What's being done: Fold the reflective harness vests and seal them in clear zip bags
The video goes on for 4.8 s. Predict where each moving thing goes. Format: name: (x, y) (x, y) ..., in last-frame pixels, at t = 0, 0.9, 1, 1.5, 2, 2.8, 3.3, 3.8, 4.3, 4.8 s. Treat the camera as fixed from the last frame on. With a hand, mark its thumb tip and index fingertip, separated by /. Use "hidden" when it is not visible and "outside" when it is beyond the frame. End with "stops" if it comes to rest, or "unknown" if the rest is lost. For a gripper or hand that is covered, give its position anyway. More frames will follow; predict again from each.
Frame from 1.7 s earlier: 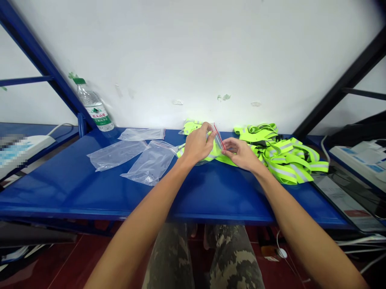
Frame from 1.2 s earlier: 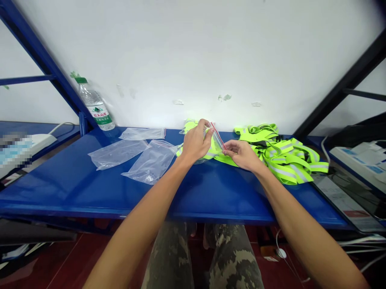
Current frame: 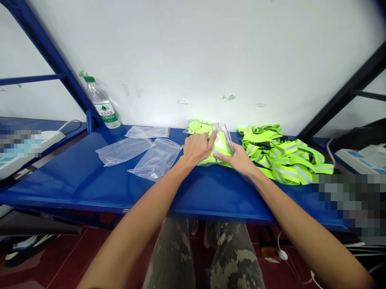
folded reflective vest in clear zip bag: (213, 151) (198, 152) (196, 152) (194, 153) (196, 152) (226, 134) (228, 130) (220, 128) (226, 130) (226, 130)
empty clear zip bag: (156, 159) (152, 163) (150, 164) (127, 144) (136, 159) (158, 149) stops
empty clear zip bag: (124, 150) (124, 150) (124, 150) (107, 155) (127, 166) (152, 155) stops
empty clear zip bag: (147, 132) (147, 132) (147, 132) (147, 132) (150, 148) (163, 144) stops
neon reflective harness vest with black buckle: (268, 157) (268, 157) (268, 157) (268, 157) (268, 157) (268, 157) (268, 157) (268, 157) (268, 157) (260, 155)
left hand: (217, 134)/(206, 143) (175, 165)/(181, 150) (169, 161)/(178, 151) (141, 156)/(143, 141) (125, 150)/(144, 142) (180, 150)/(170, 147) (209, 142)/(211, 135) (206, 142)/(206, 134) (230, 149)/(228, 140) (212, 138)/(214, 128)
right hand: (213, 156)/(216, 146) (214, 153)/(218, 146) (214, 153)/(217, 146) (214, 153)/(217, 148) (214, 153)/(217, 147) (232, 138)/(236, 137) (237, 133)/(239, 129) (234, 132)/(234, 128) (229, 136)/(226, 137) (260, 139)/(255, 128)

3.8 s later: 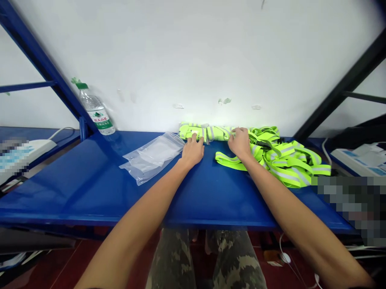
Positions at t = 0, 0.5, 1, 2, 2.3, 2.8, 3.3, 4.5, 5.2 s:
neon reflective harness vest with black buckle: (259, 157) (259, 157) (258, 158) (242, 163) (221, 146) (195, 145) (196, 157) (219, 155) (211, 145)
left hand: (203, 146)/(203, 138) (228, 153)/(226, 144) (210, 142)/(211, 132) (219, 149)/(215, 147) (196, 122)/(198, 125) (132, 110)/(139, 111) (126, 106)/(129, 98) (201, 134)/(203, 127) (185, 124)/(182, 114)
right hand: (231, 136)/(231, 131) (226, 140)/(223, 141) (257, 142)/(252, 131) (223, 150)/(219, 140) (227, 146)/(229, 133) (233, 146)/(234, 134) (242, 133)/(243, 133) (238, 138)/(235, 139) (259, 141)/(256, 133)

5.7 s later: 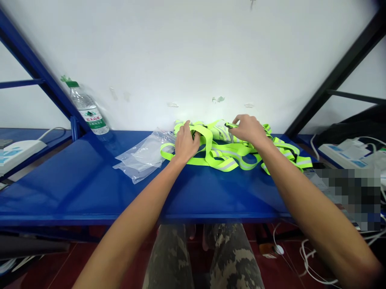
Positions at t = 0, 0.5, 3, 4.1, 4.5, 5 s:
neon reflective harness vest with black buckle: (214, 149) (219, 151) (215, 141) (215, 156) stops
left hand: (196, 132)/(191, 122) (193, 130)/(195, 140) (194, 74)/(192, 77) (213, 137)/(218, 138) (216, 138)/(220, 139) (218, 139)/(223, 140)
right hand: (232, 130)/(233, 125) (248, 158)/(247, 141) unknown

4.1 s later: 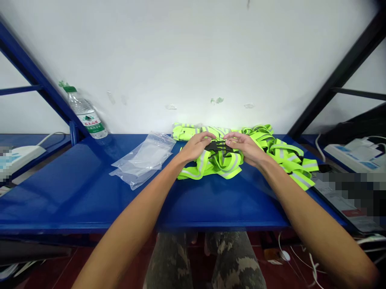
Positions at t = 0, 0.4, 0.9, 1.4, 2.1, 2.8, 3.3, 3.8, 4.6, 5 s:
neon reflective harness vest with black buckle: (214, 160) (214, 160) (214, 162) (214, 159) (216, 156) (219, 151) (205, 143) (212, 142) (241, 130) (229, 133)
left hand: (211, 140)/(217, 140) (214, 142)/(219, 142) (216, 142)/(222, 143) (214, 148)/(210, 140) (186, 143)/(184, 141) (189, 134)/(193, 126) (212, 85)/(215, 73) (210, 94)/(206, 82) (207, 127)/(209, 118) (187, 108)/(180, 101)
right hand: (225, 143)/(224, 139) (222, 146)/(223, 142) (220, 147)/(221, 144) (225, 145)/(229, 140) (264, 142)/(274, 140) (269, 151)/(253, 143) (218, 123)/(218, 116) (224, 117)/(233, 92) (285, 75)/(301, 61) (285, 112)/(283, 102)

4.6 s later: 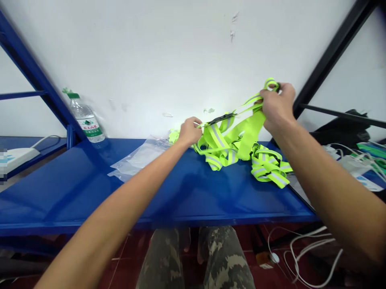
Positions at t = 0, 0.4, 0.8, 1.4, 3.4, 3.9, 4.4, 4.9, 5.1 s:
neon reflective harness vest with black buckle: (228, 136) (218, 139) (206, 146) (202, 157) (219, 155) (219, 145) (209, 153) (211, 158) (209, 149)
left hand: (200, 133)/(202, 126) (183, 117)/(177, 111) (187, 109)/(185, 107) (199, 109)/(203, 104) (180, 148)/(178, 138) (143, 73)/(136, 61) unknown
right hand: (259, 95)/(269, 86) (261, 123)/(260, 115) (238, 142)/(238, 135) (212, 149)/(211, 144) (283, 98)/(285, 92) unknown

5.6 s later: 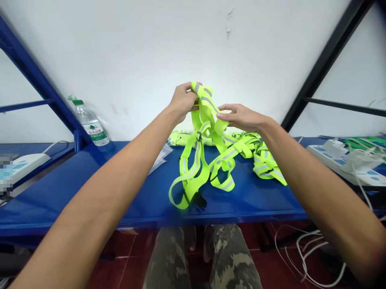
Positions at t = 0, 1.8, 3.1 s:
neon reflective harness vest with black buckle: (204, 149) (209, 148) (217, 148)
left hand: (204, 95)/(204, 87) (200, 114)/(198, 113) (191, 113)/(188, 117)
right hand: (215, 123)/(215, 118) (238, 120)/(240, 118) (227, 106)/(236, 109)

